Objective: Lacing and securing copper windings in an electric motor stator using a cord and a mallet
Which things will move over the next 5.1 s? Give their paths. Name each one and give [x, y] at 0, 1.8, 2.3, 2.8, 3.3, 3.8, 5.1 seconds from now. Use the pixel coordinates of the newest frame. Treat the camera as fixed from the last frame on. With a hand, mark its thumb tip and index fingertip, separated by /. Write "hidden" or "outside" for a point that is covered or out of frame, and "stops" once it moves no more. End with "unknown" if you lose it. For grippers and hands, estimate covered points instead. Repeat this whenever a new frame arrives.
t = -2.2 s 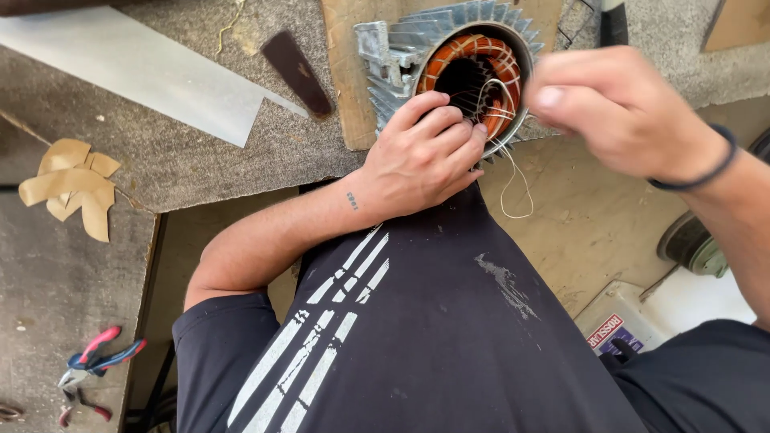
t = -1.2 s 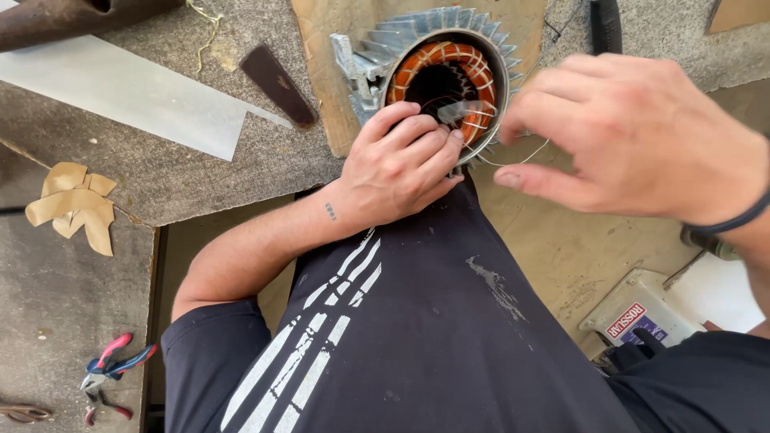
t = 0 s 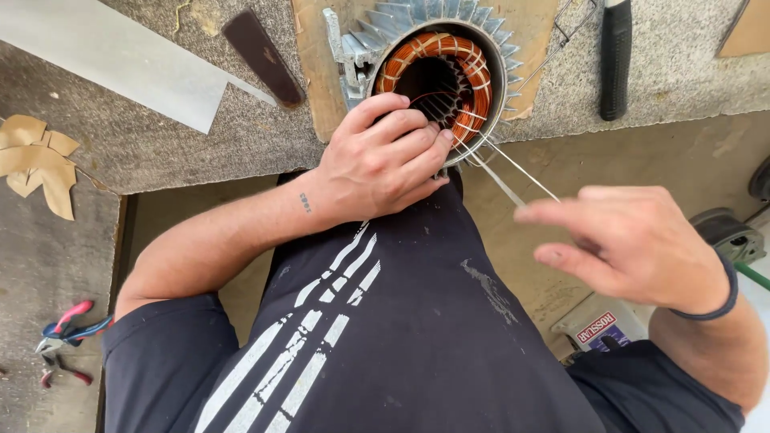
finned motor stator with copper windings: [431, 78] [425, 84] [427, 92] [433, 103] [418, 98] [422, 94] [403, 20]
white lacing cord: [511, 178] [511, 187] [481, 195] [497, 257] [506, 278] [516, 300] [479, 212]
left hand: [456, 175]/[446, 139] [435, 176]/[438, 141] [403, 178]/[414, 145] [455, 173]/[417, 149] [440, 155]/[423, 145] [440, 162]/[421, 148] [462, 133]/[412, 117]
right hand: [539, 252]/[528, 220] [502, 145]/[527, 173] [586, 162]/[498, 142] [635, 309]/[505, 234] unknown

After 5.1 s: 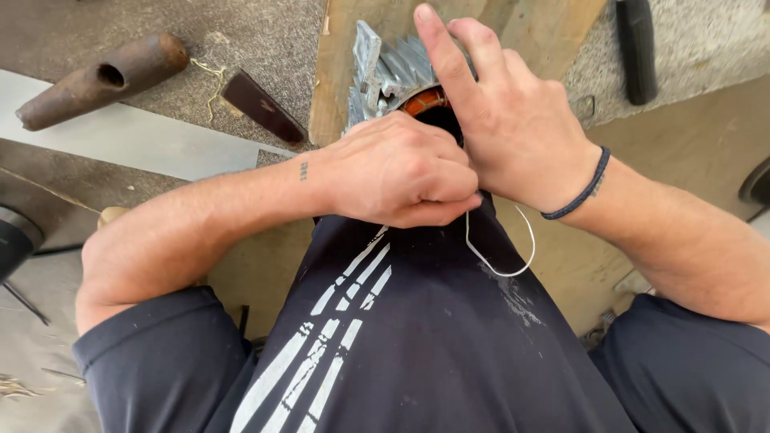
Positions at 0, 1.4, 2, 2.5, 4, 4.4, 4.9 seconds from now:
finned motor stator with copper windings: [409, 90] [432, 111] [395, 141] [416, 176] [384, 136] [387, 126] [392, 143]
white lacing cord: [499, 272] hidden [503, 297] [576, 229] [515, 262] [500, 244] [459, 218]
left hand: [475, 200]/[428, 189] [562, 238]/[533, 236] [575, 249]/[520, 248] [492, 240]/[483, 215] [440, 223]/[429, 198] [442, 225]/[429, 206] [438, 220]/[432, 199]
right hand: [462, 100]/[428, 18] [491, 156]/[464, 157] [483, 176]/[455, 167] [500, 222]/[478, 215] [445, 176]/[470, 175] [458, 170]/[466, 164] [460, 213]/[459, 177]

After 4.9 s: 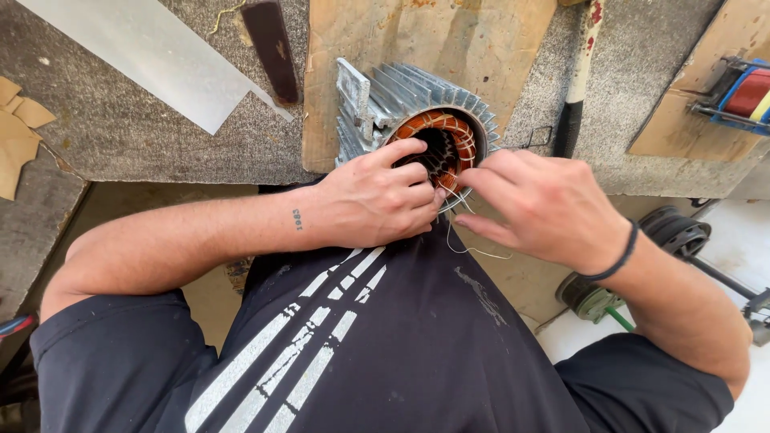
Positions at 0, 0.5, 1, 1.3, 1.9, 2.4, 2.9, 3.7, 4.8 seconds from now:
finned motor stator with copper windings: [421, 130] [428, 134] [428, 132] [434, 137] [447, 140] [431, 136] [421, 109] [463, 172] [469, 159]
white lacing cord: [457, 216] [483, 206] [459, 210] [494, 213] [545, 220] [621, 149] [504, 232] [508, 268] [518, 232]
left hand: [442, 212]/[437, 193] [442, 221]/[441, 194] [446, 222]/[433, 200] [448, 222]/[445, 195] [454, 221]/[455, 195] [447, 224]/[443, 197] [442, 235]/[451, 191] [469, 198]/[456, 188] [512, 194]/[461, 161]
right hand: [458, 212]/[470, 179] [540, 240]/[538, 246] [470, 191]/[468, 192] [532, 259]/[535, 243] [627, 281]/[597, 270] [485, 217]/[509, 187] [490, 173]/[443, 196] [530, 257]/[501, 244] [550, 234]/[559, 241]

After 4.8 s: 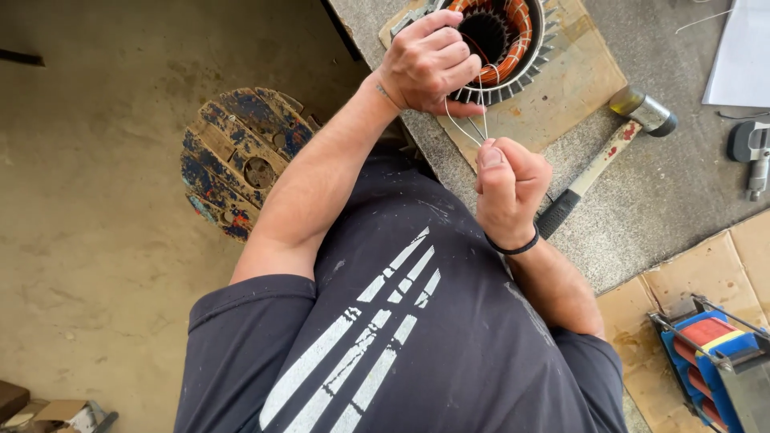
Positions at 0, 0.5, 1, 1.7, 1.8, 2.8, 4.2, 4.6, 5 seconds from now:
finned motor stator with copper windings: [484, 38] [499, 49] [492, 22] [511, 11] [512, 12] outside [519, 9] [527, 3] outside
white lacing cord: [469, 123] [475, 113] [478, 98] [492, 81] [492, 86] [512, 158] [508, 77] [512, 55] [495, 95]
left hand: [487, 114]/[471, 63] [488, 114]/[466, 64] [484, 106]/[480, 55] [497, 56]/[484, 46] [500, 60]/[488, 47] [492, 59]/[494, 42] [503, 74]/[497, 52] [499, 68]/[498, 58] [505, 87]/[500, 57]
right hand: [493, 147]/[490, 188] [489, 151]/[472, 182] [482, 148]/[470, 187] [498, 115]/[459, 147] [486, 123]/[450, 147] [565, 210]/[550, 214] [552, 162]/[528, 184] [488, 45]/[523, 73] [507, 53]/[505, 69]

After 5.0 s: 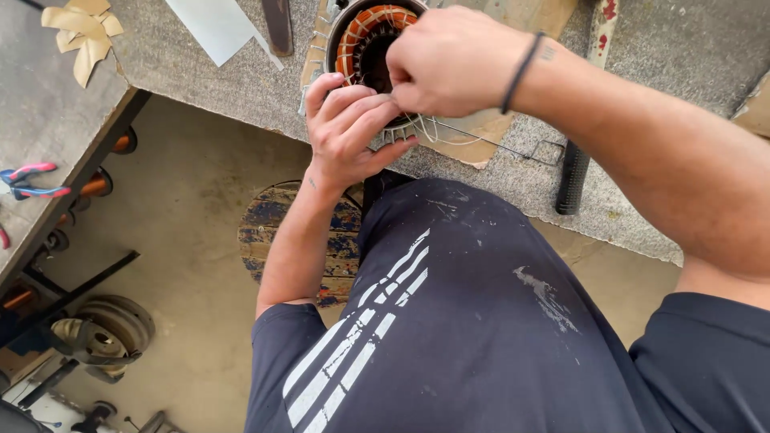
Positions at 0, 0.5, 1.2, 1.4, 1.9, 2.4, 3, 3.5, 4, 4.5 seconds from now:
finned motor stator with copper windings: [373, 51] [385, 59] [370, 63] [368, 57] [361, 60] [367, 61] [358, 40] [383, 94] [389, 91] [370, 62]
white lacing cord: [423, 127] [463, 155] [454, 111] [375, 40] [502, 151] [427, 107] [449, 68] [428, 98] [411, 123] [400, 119]
left hand: [420, 136]/[399, 106] [415, 135]/[397, 110] [403, 135]/[390, 105] [403, 134]/[391, 103] [394, 136]/[384, 109] [400, 135]/[389, 110] [414, 137]/[391, 107] [440, 118]/[399, 89] [443, 123]/[396, 109] [431, 131]/[392, 101]
right hand: [404, 90]/[416, 95] [535, 231]/[522, 226] [535, 156]/[520, 163] [402, 46]/[396, 54] [607, 240]/[602, 214] [436, 125]/[492, 135] [358, 58]/[360, 96] [385, 114]/[398, 140] [401, 92]/[406, 117] [401, 165]/[395, 177]

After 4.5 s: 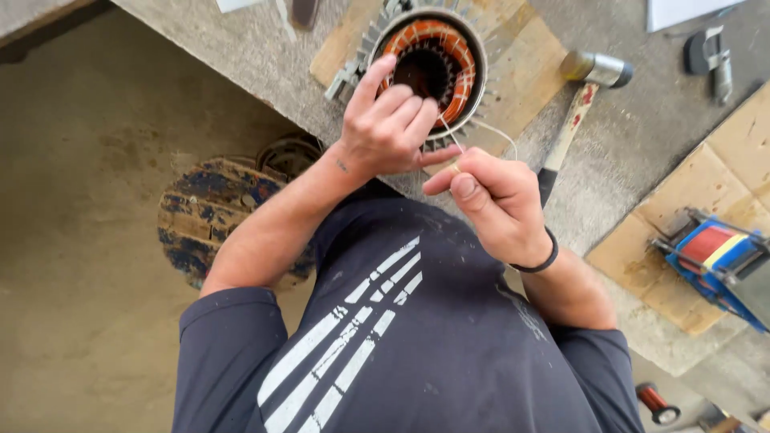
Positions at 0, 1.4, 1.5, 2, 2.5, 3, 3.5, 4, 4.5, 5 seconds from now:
finned motor stator with copper windings: [423, 70] [460, 23] [455, 27] [447, 47] [433, 83] [437, 77] [451, 41] [439, 35] [431, 30] [430, 22]
white lacing cord: [463, 135] [574, 28] [568, 22] [480, 8] [484, 8] [487, 8] [491, 8] outside [463, 23] [462, 26]
dark brown flat wedge tool: [304, 12] [304, 12] [304, 12] [304, 12] [272, 37] [358, 109] [480, 211] [476, 95] [496, 107] [497, 100]
left hand: [465, 153]/[425, 113] [462, 73]/[432, 50] [465, 73]/[437, 52] [462, 33]/[425, 40] [442, 46]/[398, 35] [452, 41]/[406, 38] [429, 61]/[393, 39] [417, 41]/[379, 41] stops
right hand: [459, 179]/[430, 187] [561, 142]/[540, 157] [428, 147]/[416, 151] [278, 149]/[268, 126] [266, 98]/[272, 57] [268, 113]/[265, 80] [496, 211]/[516, 217] [484, 81]/[500, 87] [479, 46]/[464, 76] [478, 37]/[466, 71]

